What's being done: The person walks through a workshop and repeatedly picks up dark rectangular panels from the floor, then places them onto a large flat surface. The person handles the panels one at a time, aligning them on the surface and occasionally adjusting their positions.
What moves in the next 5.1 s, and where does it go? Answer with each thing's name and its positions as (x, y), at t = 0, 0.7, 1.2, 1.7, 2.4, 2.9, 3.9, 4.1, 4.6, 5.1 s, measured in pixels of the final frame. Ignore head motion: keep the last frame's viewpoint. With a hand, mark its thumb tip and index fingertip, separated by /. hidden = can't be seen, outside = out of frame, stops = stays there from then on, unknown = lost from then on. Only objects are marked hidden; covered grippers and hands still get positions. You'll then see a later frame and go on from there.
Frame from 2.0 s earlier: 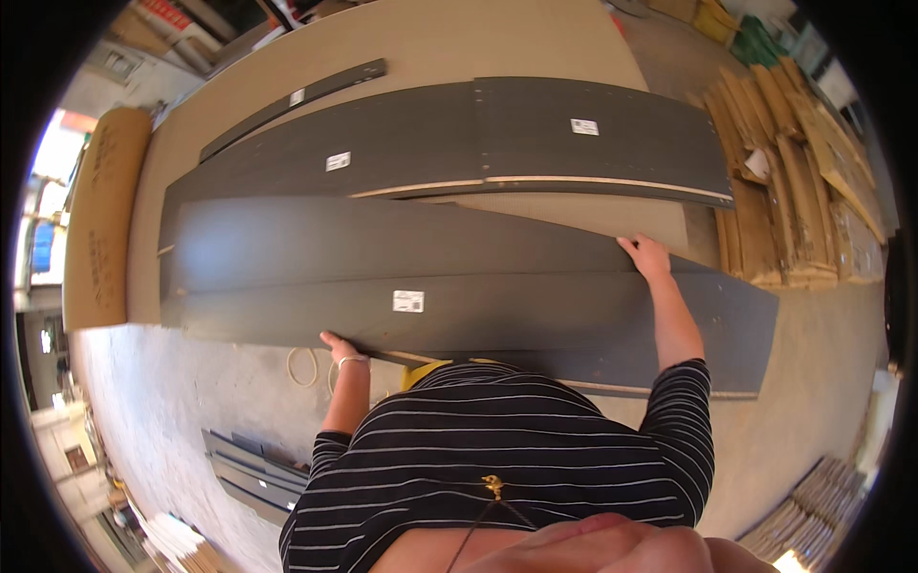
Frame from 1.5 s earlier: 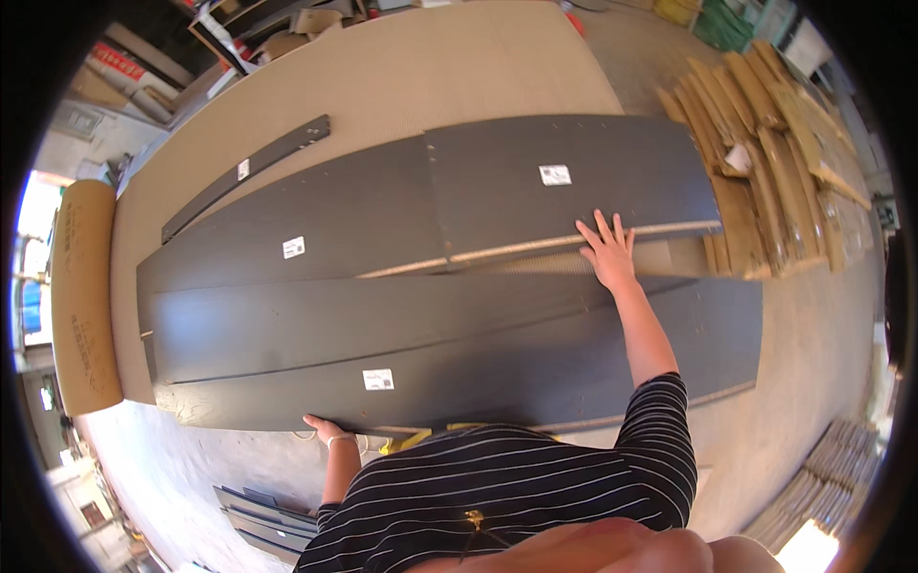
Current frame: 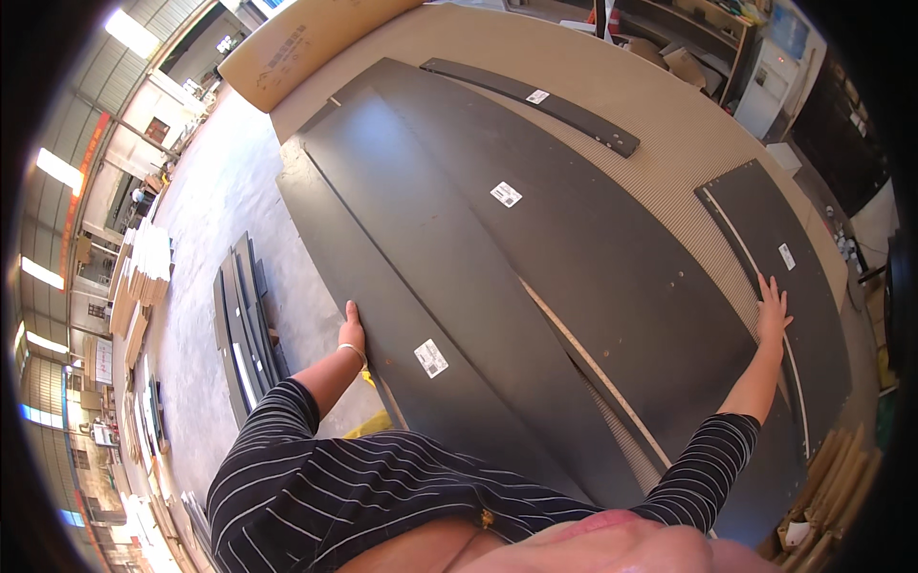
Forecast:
long dark panel with a label: (466, 367) (458, 379) (485, 385) (519, 337) (545, 208) (551, 214) (609, 258) stops
wide long dark panel with a groove: (588, 258) (588, 258) (588, 258) (588, 258) (588, 258) (588, 258) (693, 407) (686, 408) (679, 391) (626, 368)
left hand: (345, 301)/(366, 318) (345, 290)/(364, 301) (357, 293)/(374, 304) (377, 291)/(398, 310) (452, 220)/(434, 232) (462, 231)/(458, 234) (460, 221)/(448, 235) (447, 213)/(441, 228) (447, 216)/(441, 232) (446, 221)/(440, 236)
right hand: (764, 307)/(760, 277) (719, 362)/(736, 344) (639, 494)/(648, 498) (692, 484)/(700, 494) (706, 355)/(729, 333) (693, 354)/(720, 337) (750, 542)/(748, 550) (742, 547)/(740, 552) (737, 552)/(735, 554) (778, 435)/(795, 429)

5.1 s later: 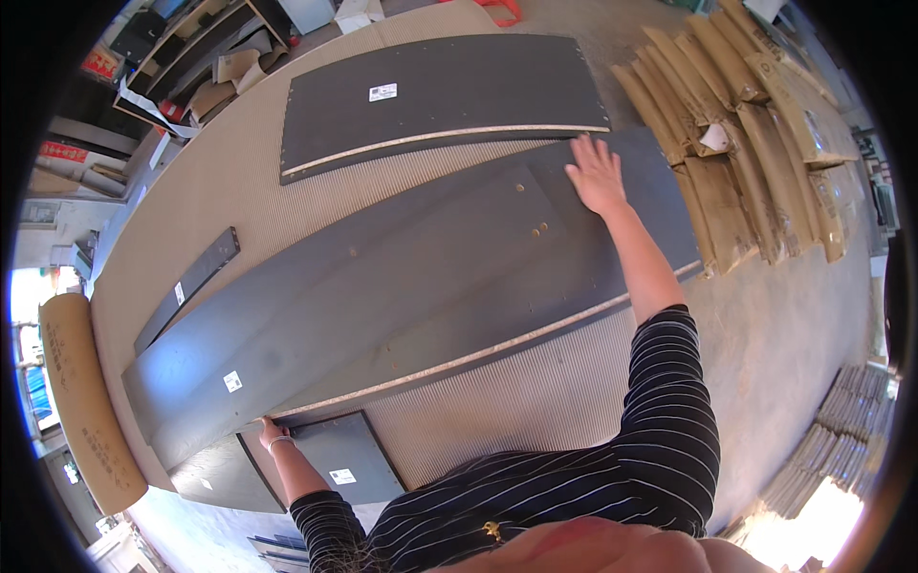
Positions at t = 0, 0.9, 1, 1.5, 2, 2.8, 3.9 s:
long dark panel with a label: (316, 308) (284, 337) (279, 333) (292, 379) (316, 416) (275, 398) (275, 398)
wide long dark panel with a groove: (423, 318) (282, 376) stops
left hand: (260, 411)/(271, 420) (293, 409)/(284, 410) (309, 415)/(295, 416) (351, 462)/(334, 467) (365, 449)/(336, 453) (412, 504)/(403, 500) (535, 553)/(536, 548)
right hand: (577, 171)/(584, 145) (461, 204)/(457, 174) (410, 235)/(398, 207) (413, 356)/(397, 326) (448, 398)/(446, 375) (414, 440)/(397, 426) (442, 528)/(440, 519)

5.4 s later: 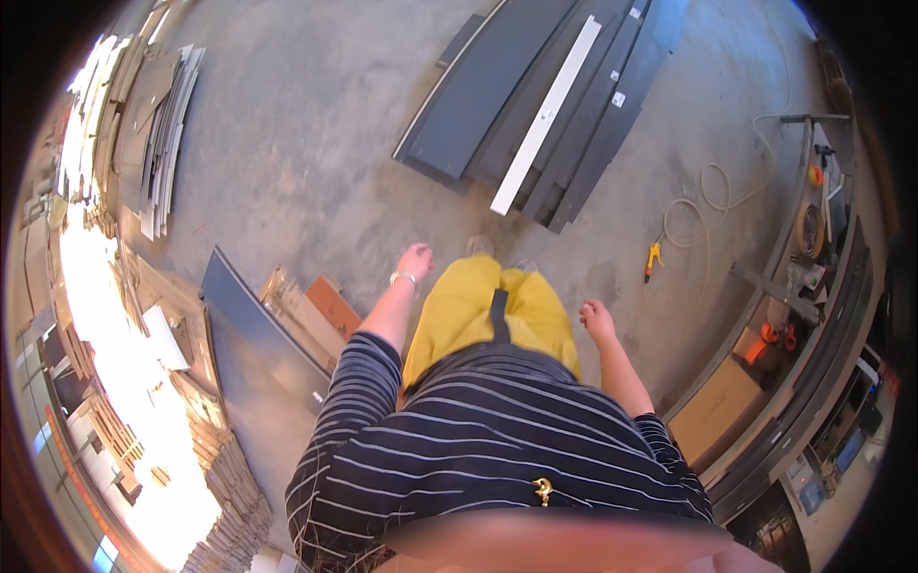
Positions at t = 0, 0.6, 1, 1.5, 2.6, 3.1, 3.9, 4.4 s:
left hand: (427, 251)/(426, 247) (490, 162)/(482, 147) (490, 154)/(484, 139) (481, 171)/(476, 157) (487, 160)/(486, 150) (489, 158)/(488, 150) (442, 118)/(429, 109) (421, 130)/(404, 131)
right hand: (584, 306)/(584, 302) (586, 201)/(592, 198) (584, 196)/(589, 191) (576, 209)/(581, 203) (585, 207)/(590, 204) (585, 211)/(588, 208) (593, 208)/(598, 206) (473, 184)/(479, 173)

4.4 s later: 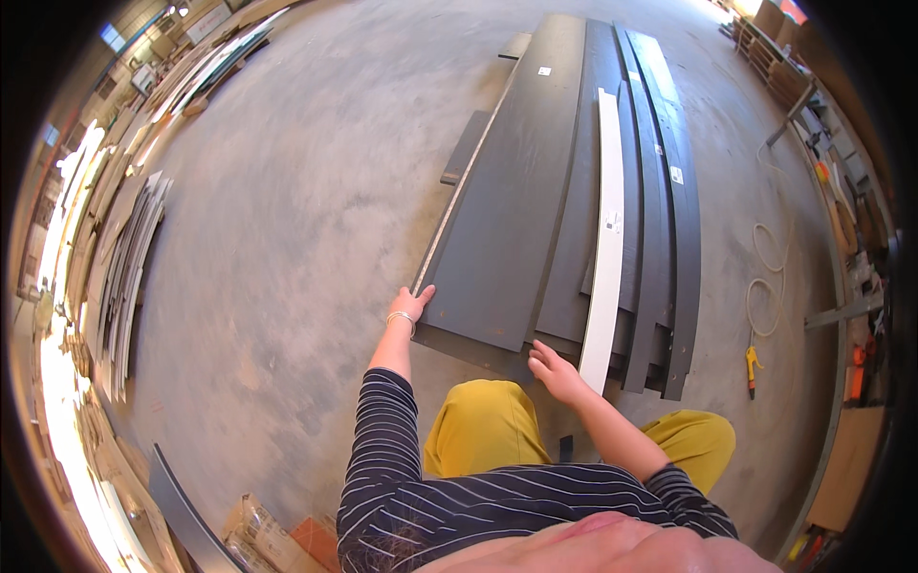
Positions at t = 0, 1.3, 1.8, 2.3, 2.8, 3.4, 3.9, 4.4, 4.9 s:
wide dark board with fitting holes: (514, 179) (506, 167) (478, 186) (446, 189) (425, 186) (406, 208) (414, 219) (447, 219) (429, 241)
left hand: (434, 288)/(407, 293) (423, 278)/(404, 288) (371, 317)/(356, 333) (345, 301)/(324, 317) (344, 315)/(324, 329) (340, 316)/(322, 324) (348, 322)/(328, 334) (392, 357)/(376, 368) (363, 410)/(344, 413)
right hand: (539, 356)/(541, 337) (484, 319)/(502, 311) (449, 320)/(465, 324) (438, 294)/(451, 297) (424, 304)/(431, 306) (506, 363)/(497, 373) (481, 359)/(467, 364) (469, 322)/(470, 327) (434, 401)/(438, 402)

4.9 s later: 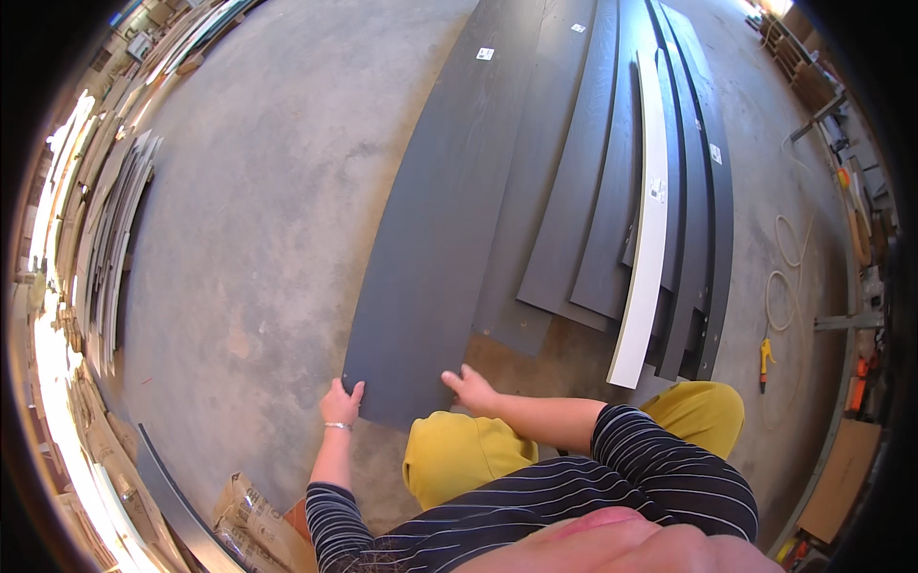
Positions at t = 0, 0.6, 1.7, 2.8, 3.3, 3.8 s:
wide dark board with fitting holes: (445, 193) (483, 177) (521, 142) stops
narrow dark strip: (694, 193) (694, 193) (685, 162) (572, 137) (581, 146) (581, 146)
dark slat with label and holes: (720, 186) (720, 186) (720, 186) (717, 192) (713, 170) (669, 148)
left hand: (361, 383)/(340, 386) (380, 353)/(356, 356) (659, 229)/(638, 237) (545, 190)/(527, 193) (607, 214)/(592, 194) (644, 240)/(629, 219)
right hand: (443, 376)/(446, 376) (467, 358)/(470, 364) (639, 317)/(675, 289) (701, 320)/(725, 318) (684, 319)/(702, 302) (613, 302)/(640, 284)

